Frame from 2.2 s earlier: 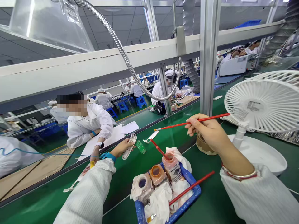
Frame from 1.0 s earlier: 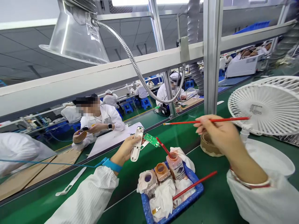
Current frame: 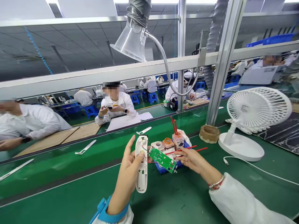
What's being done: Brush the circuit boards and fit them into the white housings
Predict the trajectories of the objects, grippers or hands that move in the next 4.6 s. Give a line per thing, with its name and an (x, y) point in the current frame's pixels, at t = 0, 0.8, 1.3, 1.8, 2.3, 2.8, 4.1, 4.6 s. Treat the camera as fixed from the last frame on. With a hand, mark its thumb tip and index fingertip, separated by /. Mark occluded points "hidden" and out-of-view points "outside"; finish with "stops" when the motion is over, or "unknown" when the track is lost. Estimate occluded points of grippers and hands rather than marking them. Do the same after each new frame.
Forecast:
white plastic housing: (142, 164) (146, 155) (148, 152) (151, 152) (153, 153) (154, 153) (154, 171) (155, 171)
green circuit board: (163, 160) (166, 169) (153, 168) (155, 162) (158, 162) (158, 161) (161, 162) (157, 159)
left hand: (144, 150)/(134, 136) (146, 156)/(146, 143) (145, 157)/(154, 144) (149, 159)/(158, 148) (148, 158)/(159, 151) (150, 159)/(160, 156) (157, 159)/(160, 154) (153, 157)/(159, 158)
right hand: (179, 147)/(178, 151) (165, 160)/(157, 161) (152, 168)/(156, 160) (152, 161)/(157, 156) (153, 157)/(158, 152) (154, 155)/(158, 151) stops

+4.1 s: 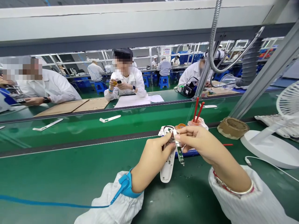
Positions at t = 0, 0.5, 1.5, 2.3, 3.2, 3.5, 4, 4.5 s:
white plastic housing: (168, 156) (168, 156) (173, 149) (169, 151) (163, 148) (163, 148) (164, 144) (165, 147)
green circuit board: (178, 148) (173, 144) (174, 145) (168, 144) (162, 141) (163, 140) (163, 136) (165, 138)
left hand: (173, 144)/(177, 139) (168, 140)/(174, 143) (170, 132)/(165, 124) (171, 133)/(164, 128) (164, 131)/(158, 127) (165, 129)/(158, 125) (166, 130)/(158, 124) (168, 133)/(159, 126)
right hand: (173, 136)/(173, 137) (170, 138)/(173, 136) (175, 139)/(175, 137) (166, 149)/(168, 130) (166, 156)/(164, 162) (170, 145)/(172, 143) (164, 140)/(159, 146) (164, 145)/(160, 147)

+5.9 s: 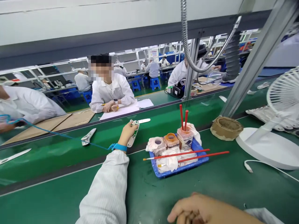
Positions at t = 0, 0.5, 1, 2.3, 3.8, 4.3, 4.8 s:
red-handled paintbrush: (177, 154) (177, 154) (177, 154) (181, 180) hidden hidden (168, 172)
white plastic housing: (133, 133) (162, 108) (55, 154) stops
green circuit board: (134, 131) (162, 106) (57, 149) stops
left hand: (138, 125)/(136, 121) (153, 109)/(151, 109) (141, 111)/(139, 113) (123, 159)/(136, 171) (134, 162)/(138, 162) (130, 162)/(130, 176) (135, 161)/(139, 160)

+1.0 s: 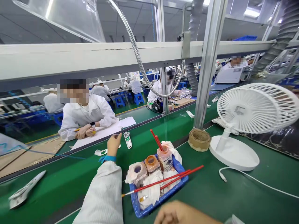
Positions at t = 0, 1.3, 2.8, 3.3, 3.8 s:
red-handled paintbrush: (156, 183) (163, 217) hidden hidden (152, 207)
left hand: (121, 134)/(119, 136) (95, 207)/(113, 219) (111, 205)/(117, 203) (105, 207)/outside (112, 204)/(118, 200)

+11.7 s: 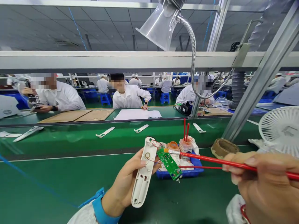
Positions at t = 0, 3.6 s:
white plastic housing: (144, 172) (147, 127)
green circuit board: (169, 164) (153, 125)
left hand: (147, 161)/(151, 146) (137, 145)/(138, 153)

